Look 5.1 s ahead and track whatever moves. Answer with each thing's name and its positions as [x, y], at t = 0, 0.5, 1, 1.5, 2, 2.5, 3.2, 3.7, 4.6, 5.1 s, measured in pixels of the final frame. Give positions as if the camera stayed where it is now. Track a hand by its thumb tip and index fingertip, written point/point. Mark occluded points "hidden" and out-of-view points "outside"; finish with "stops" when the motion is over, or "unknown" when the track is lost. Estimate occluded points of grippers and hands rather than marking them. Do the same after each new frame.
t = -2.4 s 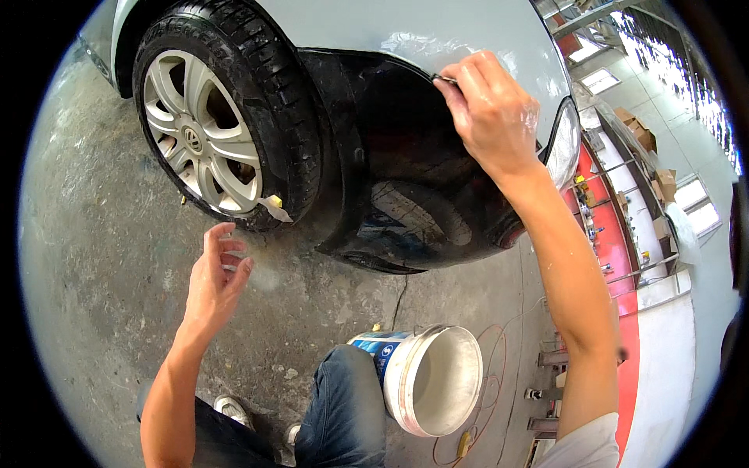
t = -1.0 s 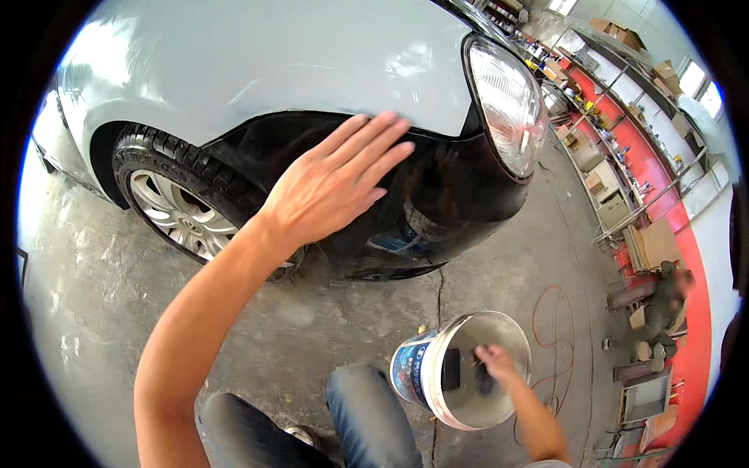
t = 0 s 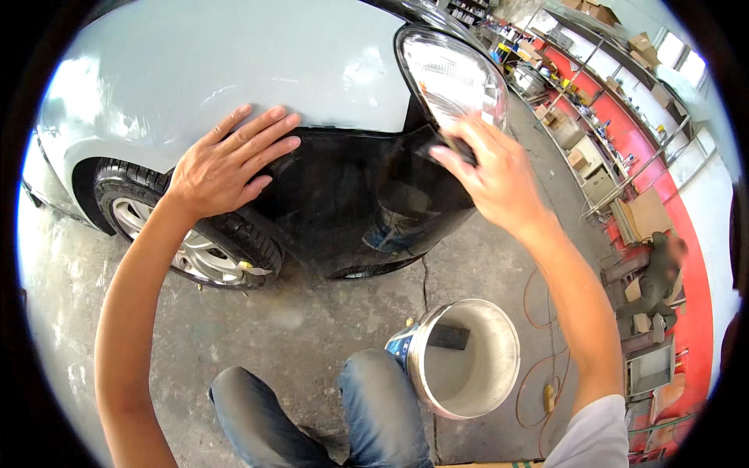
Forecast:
black sandpaper sheet: [452, 146] [426, 134] [375, 135] [393, 129] [384, 119] [393, 125] [403, 136] [302, 117] [281, 114] [311, 111]
left hand: [266, 182]/[299, 136] [269, 182]/[304, 136] [261, 179]/[298, 136] [264, 174]/[300, 134] [260, 176]/[299, 134] [262, 172]/[300, 132] [258, 173]/[295, 135] [215, 176]/[232, 133] [202, 176]/[220, 138] [198, 175]/[221, 138]
right hand: [441, 160]/[454, 140] [409, 134]/[417, 121] [399, 127]/[392, 123] [389, 125]/[386, 120] [348, 129]/[373, 107] [363, 132]/[390, 112] [369, 132]/[393, 118] [309, 126]/[324, 110] [277, 130]/[300, 103] [293, 128]/[317, 102]

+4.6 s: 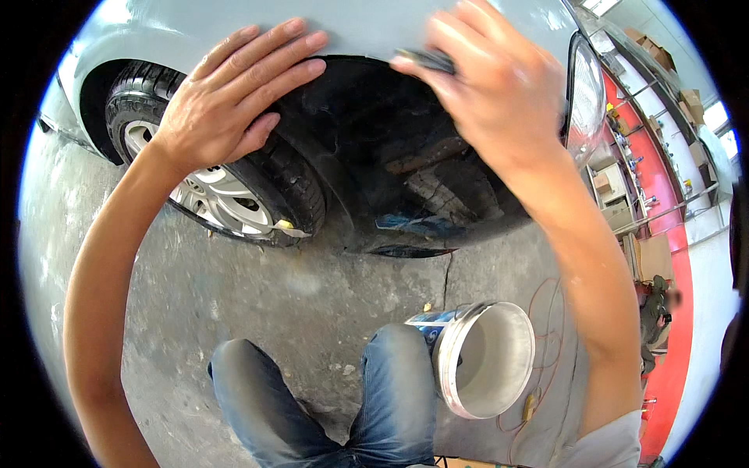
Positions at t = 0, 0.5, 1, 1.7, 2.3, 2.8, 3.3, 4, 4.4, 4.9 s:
black sandpaper sheet: [428, 60] [460, 72] [498, 74] [398, 60] [535, 124] [449, 354] [446, 378] [581, 150] [554, 239] [484, 51]
left hand: [266, 104]/[314, 59] [259, 102]/[317, 60] [326, 134]/[386, 91] [273, 130]/[329, 86] [278, 132]/[328, 82] [489, 134]/[544, 106] [524, 93]/[556, 33] [419, 35]/[485, 53] [459, 5]/[517, 29] outside/[549, 13]
right hand: [414, 76]/[460, 58] [428, 81]/[470, 65] [464, 77]/[494, 69] [373, 59]/[408, 45] [507, 119]/[535, 118] [455, 348]/[451, 343] [431, 350]/[426, 348] [600, 154]/[566, 146] [545, 215]/[547, 229] [454, 46]/[526, 91]

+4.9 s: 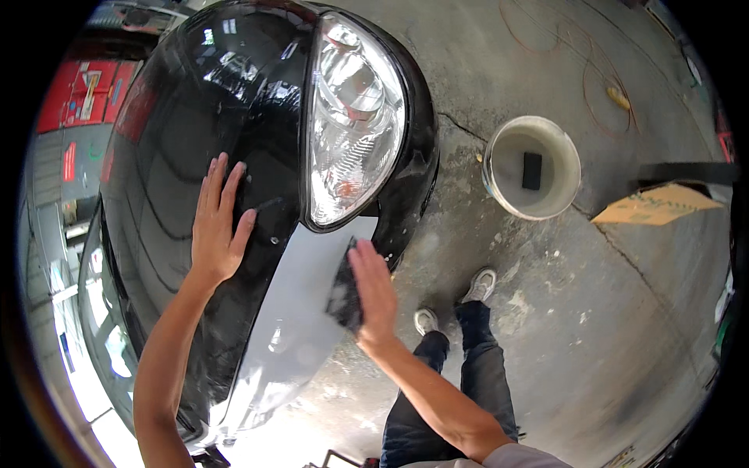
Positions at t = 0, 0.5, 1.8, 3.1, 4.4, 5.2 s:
black sandpaper sheet: [345, 290] [308, 285] [327, 265] [337, 243] [329, 245] [402, 269]
right hand: [340, 291]/[354, 251] [308, 282]/[334, 245] [349, 271]/[358, 224] [311, 253]/[364, 226] [309, 258]/[365, 220] [404, 273]/[406, 249]

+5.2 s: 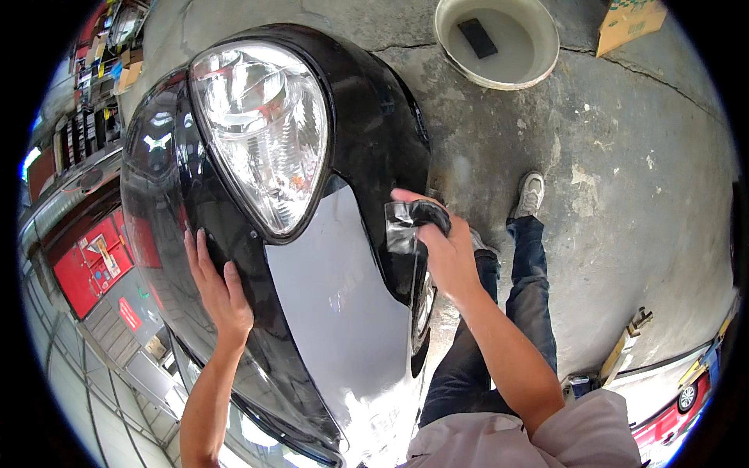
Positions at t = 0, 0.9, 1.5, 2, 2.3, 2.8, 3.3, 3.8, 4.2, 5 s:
black sandpaper sheet: [413, 223] [354, 184] [352, 210] [356, 205] [357, 203] [362, 186] [370, 218] [356, 189] [355, 189] [355, 211]
right hand: [417, 227]/[406, 200] [336, 183]/[355, 190] [337, 199]/[358, 208] [341, 196]/[363, 206] [343, 193]/[364, 204] [344, 186]/[365, 197] [345, 223]/[367, 223] [334, 192]/[350, 199] [333, 194]/[351, 204] [331, 202]/[349, 212]

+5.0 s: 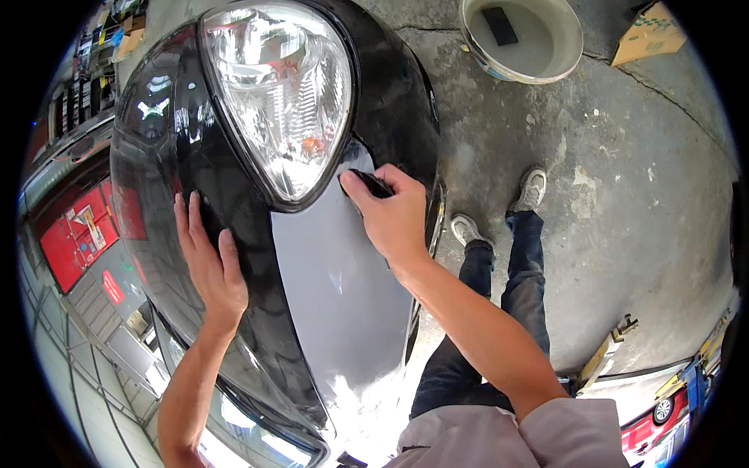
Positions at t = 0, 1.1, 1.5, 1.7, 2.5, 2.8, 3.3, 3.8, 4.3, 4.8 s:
black sandpaper sheet: [370, 184] [369, 221] [364, 212] [366, 212] [359, 215] [355, 214] [355, 223] [364, 219] [361, 206] [355, 208]
left hand: [222, 230]/[194, 193] [229, 221]/[198, 189] stops
right hand: [345, 170]/[362, 184] [359, 165]/[366, 173] [363, 154]/[374, 159] [365, 153]/[374, 157] [355, 160]/[363, 163] [352, 158]/[361, 163] [355, 166]/[365, 170] [353, 156]/[363, 157] [357, 152]/[365, 159] [349, 164]/[358, 169]

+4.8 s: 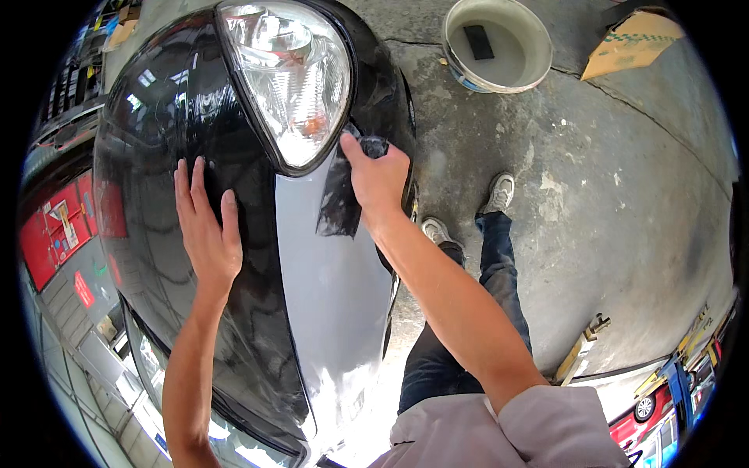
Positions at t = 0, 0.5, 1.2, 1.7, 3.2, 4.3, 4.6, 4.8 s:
black sandpaper sheet: [341, 193] [439, 242] [405, 229] [410, 244] [400, 248] [340, 192] [334, 200] [340, 185]
left hand: [223, 194]/[198, 161] [363, 218]/[349, 160] [422, 249]/[386, 217] [382, 254]/[399, 217] [396, 248]/[404, 241] [213, 185]/[197, 157] stops
right hand: [338, 152]/[344, 159] [446, 193]/[438, 203] [414, 213]/[405, 209] [421, 204]/[414, 201] [392, 215]/[386, 208] [345, 143]/[348, 160] [342, 148]/[345, 166] [346, 136]/[349, 149]

